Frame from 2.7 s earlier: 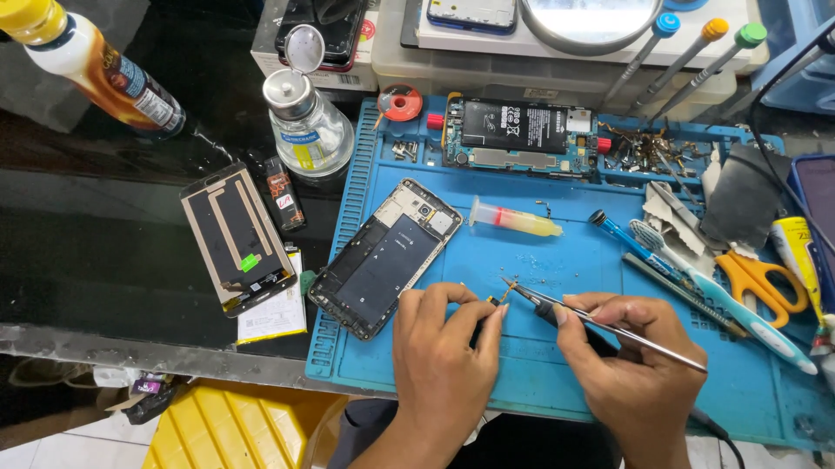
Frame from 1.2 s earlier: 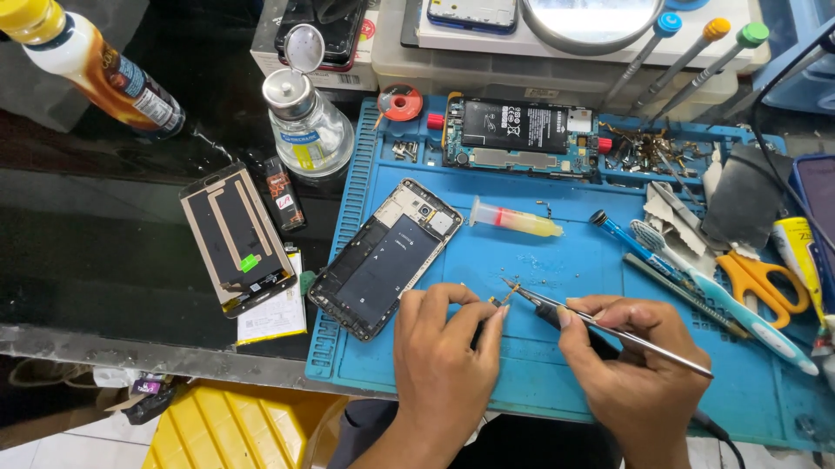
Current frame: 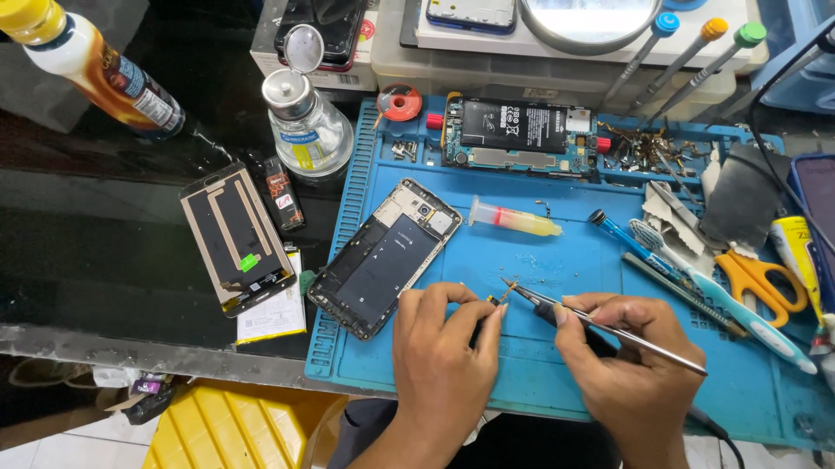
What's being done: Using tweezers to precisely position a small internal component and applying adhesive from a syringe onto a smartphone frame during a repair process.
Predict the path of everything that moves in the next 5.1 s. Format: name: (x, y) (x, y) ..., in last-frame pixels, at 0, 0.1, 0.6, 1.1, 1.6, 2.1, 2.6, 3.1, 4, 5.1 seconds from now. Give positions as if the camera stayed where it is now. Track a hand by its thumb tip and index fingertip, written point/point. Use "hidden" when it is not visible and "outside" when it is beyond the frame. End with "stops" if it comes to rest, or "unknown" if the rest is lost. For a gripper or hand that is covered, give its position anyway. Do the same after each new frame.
metal tweezers: (611, 330) (611, 330) (616, 333) (613, 333) (611, 332) (612, 333) (612, 333) (613, 332) (619, 329) (636, 307)
right hand: (559, 309)/(593, 320) (559, 308)/(592, 319) (562, 310)/(596, 321) (560, 313)/(595, 321) (563, 309)/(596, 324) (563, 311)/(597, 324) (562, 310)/(597, 323) (559, 308)/(595, 318) (569, 314)/(608, 319) (607, 287)/(619, 279)

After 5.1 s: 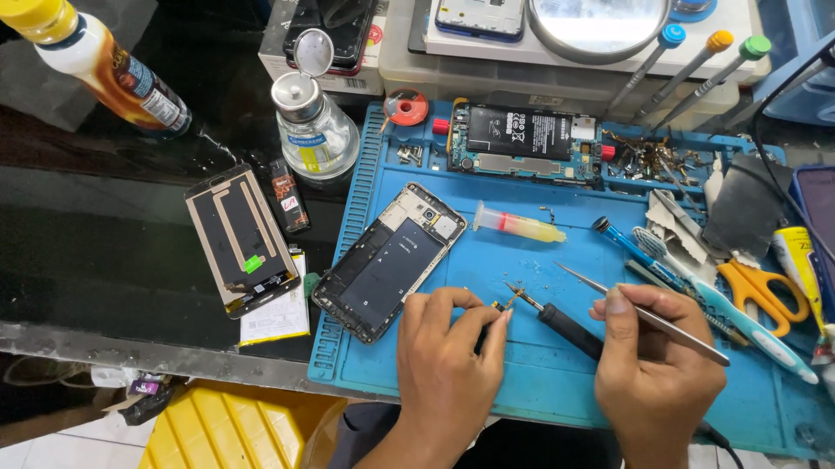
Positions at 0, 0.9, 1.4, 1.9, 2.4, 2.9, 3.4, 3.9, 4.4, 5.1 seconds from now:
metal tweezers: (642, 314) (597, 323) (648, 303) (640, 291) (647, 294) (652, 293) (646, 293) (640, 289) stops
right hand: (613, 294)/(624, 286) (573, 308)/(583, 306) (624, 288)/(641, 279) (618, 279)/(627, 270) (626, 278)/(633, 274) (630, 282)/(639, 275) (622, 281)/(633, 274) (618, 279)/(632, 269) (615, 279)/(634, 262) (614, 285)/(635, 268)

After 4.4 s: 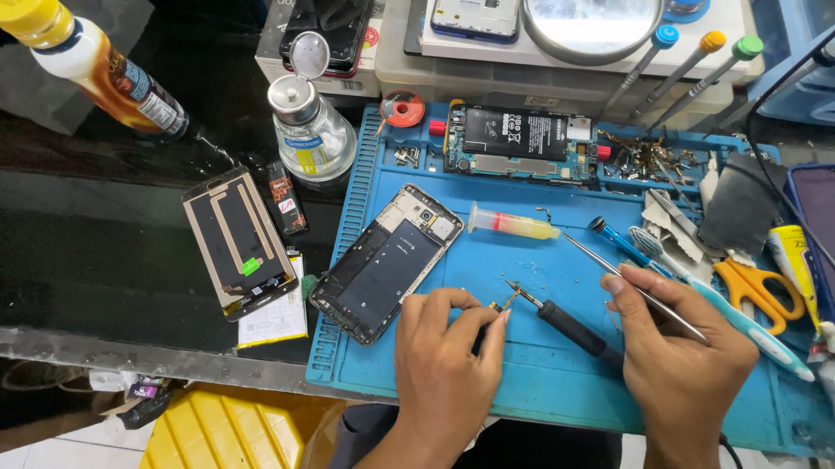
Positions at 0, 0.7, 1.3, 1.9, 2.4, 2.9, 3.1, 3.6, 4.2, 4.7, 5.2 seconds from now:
metal tweezers: (634, 287) (634, 289) (630, 287) (630, 288) (623, 289) (621, 290) (620, 288) (622, 288) (701, 299) (653, 292) hidden
syringe of yellow paste: (513, 224) (513, 224) (513, 224) (513, 224) (513, 224) (513, 224) (513, 224) (513, 224) (513, 224) (513, 224) (491, 209)
right hand: (611, 279)/(630, 262) (610, 285)/(630, 268) (606, 277)/(621, 262) (605, 282)/(626, 262) (598, 284)/(616, 266) (595, 283)/(613, 265) (596, 282)/(610, 265) (595, 284)/(612, 262) (695, 292)/(692, 271) (664, 327)/(666, 280) (502, 228)/(485, 194)

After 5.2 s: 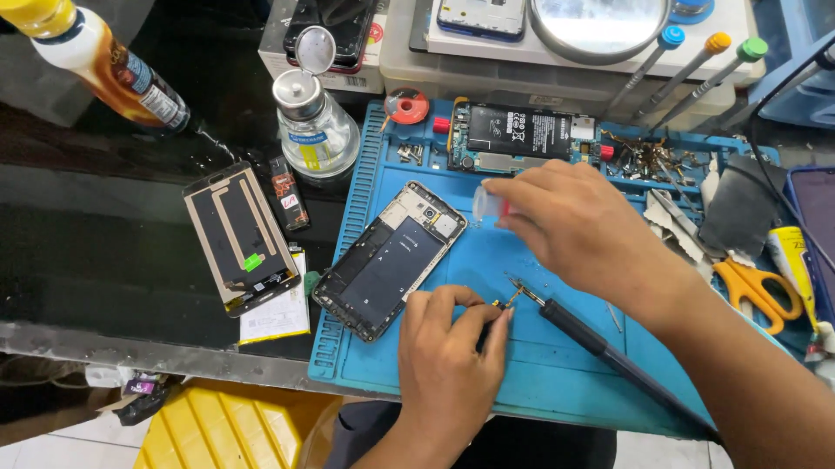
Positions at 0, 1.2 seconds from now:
syringe of yellow paste: (496, 206) (547, 269)
right hand: (506, 225)/(490, 190) (553, 289)/(557, 238)

